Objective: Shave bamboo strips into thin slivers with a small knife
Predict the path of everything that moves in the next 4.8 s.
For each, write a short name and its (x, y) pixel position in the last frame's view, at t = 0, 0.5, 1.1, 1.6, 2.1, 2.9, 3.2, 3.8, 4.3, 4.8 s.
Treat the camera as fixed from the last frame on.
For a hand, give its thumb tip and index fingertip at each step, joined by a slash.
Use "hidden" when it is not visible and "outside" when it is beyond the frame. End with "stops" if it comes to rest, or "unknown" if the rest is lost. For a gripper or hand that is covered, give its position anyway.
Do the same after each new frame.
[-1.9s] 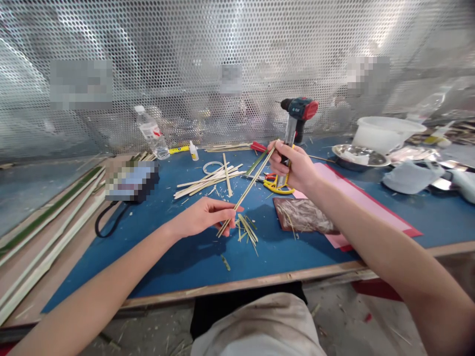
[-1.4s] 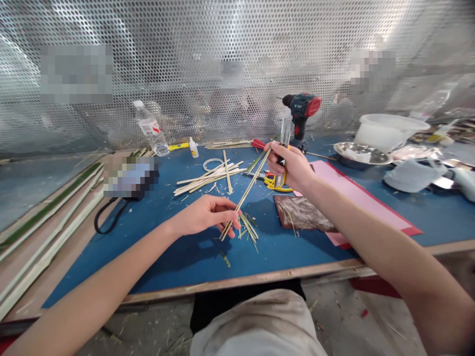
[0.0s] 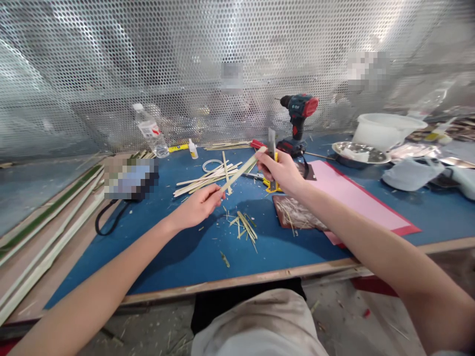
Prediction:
yellow utility knife: (275, 158) (243, 195) (242, 194) (248, 184) (264, 170) (276, 166) stops
wide bamboo strip: (236, 176) (183, 170) (179, 178) stops
flat narrow bamboo strip: hidden hidden hidden hidden hidden hidden (200, 177) (199, 188) (198, 191) (196, 193)
short flat bamboo strip: (226, 171) (226, 171) (226, 171) (226, 171) (226, 171) (239, 169) stops
bunch of thin bamboo strips: (206, 180) (206, 180) (206, 180) (212, 168) (212, 168) (208, 174) (206, 177) (203, 181) stops
left hand: (223, 191)/(223, 198) (180, 177)/(181, 181) (177, 182)/(179, 180) (213, 178)/(211, 175) (211, 175)/(213, 171) (199, 168)/(200, 169) (204, 174)/(204, 176) (214, 185)/(217, 185) (213, 188)/(216, 188) (214, 190)/(219, 191)
right hand: (256, 152)/(260, 162) (230, 208)/(233, 199) (241, 222)/(238, 227) (254, 187)/(246, 183) (267, 167)/(264, 164) (241, 182)/(235, 181) (245, 182)/(239, 181) (268, 176)/(266, 175) (301, 147)/(300, 151) (317, 158)/(316, 158)

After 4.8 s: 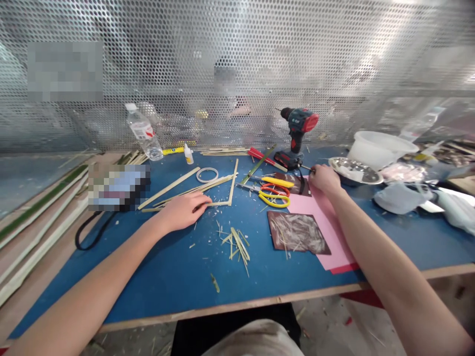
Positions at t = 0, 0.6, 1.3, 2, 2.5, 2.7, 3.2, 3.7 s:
flat narrow bamboo strip: (189, 207) (189, 206) (189, 208) (196, 205) (196, 203) (195, 203) (192, 203) (181, 212)
short thin bamboo stick: hidden hidden (242, 161) (229, 199) (232, 199) (234, 199) (235, 200) (229, 203)
right hand: (313, 173)/(313, 172) (264, 165)/(264, 163) (249, 164)/(250, 165) (240, 201)/(237, 198) (238, 204)/(232, 202) (238, 205)/(233, 202) (238, 208)/(234, 207) (238, 212)/(228, 202)

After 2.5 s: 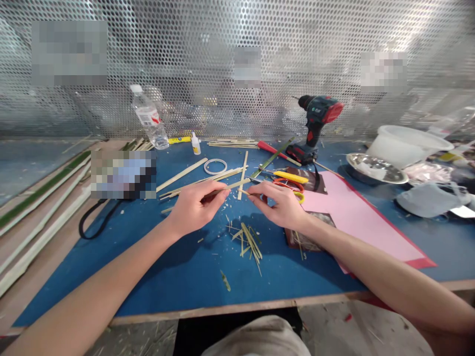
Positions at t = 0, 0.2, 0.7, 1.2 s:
flat narrow bamboo strip: (207, 196) (207, 196) (202, 195) (190, 204)

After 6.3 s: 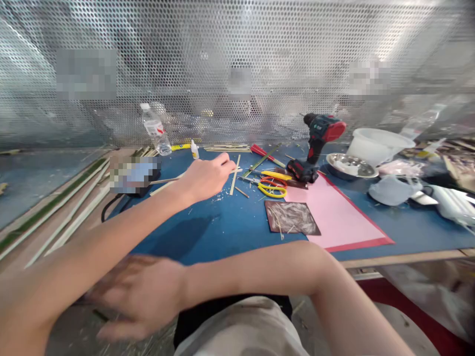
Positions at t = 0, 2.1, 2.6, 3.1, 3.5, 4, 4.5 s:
red and black cordless drill: (319, 138) (319, 138) (319, 138) (325, 138) (283, 152) (245, 159) (236, 155)
flat narrow bamboo strip: (194, 176) (203, 181) (185, 202) (189, 210) stops
left hand: (228, 173)/(231, 171) (237, 178)/(239, 180) (222, 196)/(222, 200) (221, 204)/(224, 207) (214, 189)/(217, 190) (245, 179)/(236, 156) (240, 170)/(233, 159)

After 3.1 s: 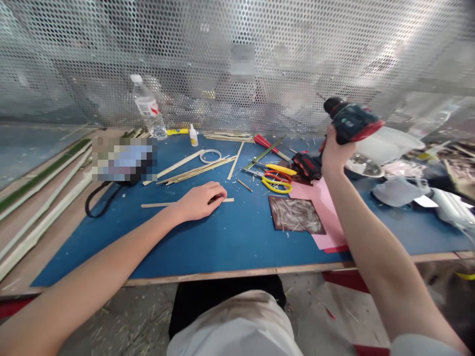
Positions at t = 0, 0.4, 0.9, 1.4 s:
red and black cordless drill: (341, 132) (302, 143) (255, 150) (243, 145)
left hand: (223, 198)/(226, 200) (217, 181)/(219, 181) (260, 173)/(248, 144) (253, 161)/(243, 147)
right hand: (333, 125)/(328, 134) (287, 162)/(294, 153) (253, 166)/(256, 148) (252, 151)/(245, 107)

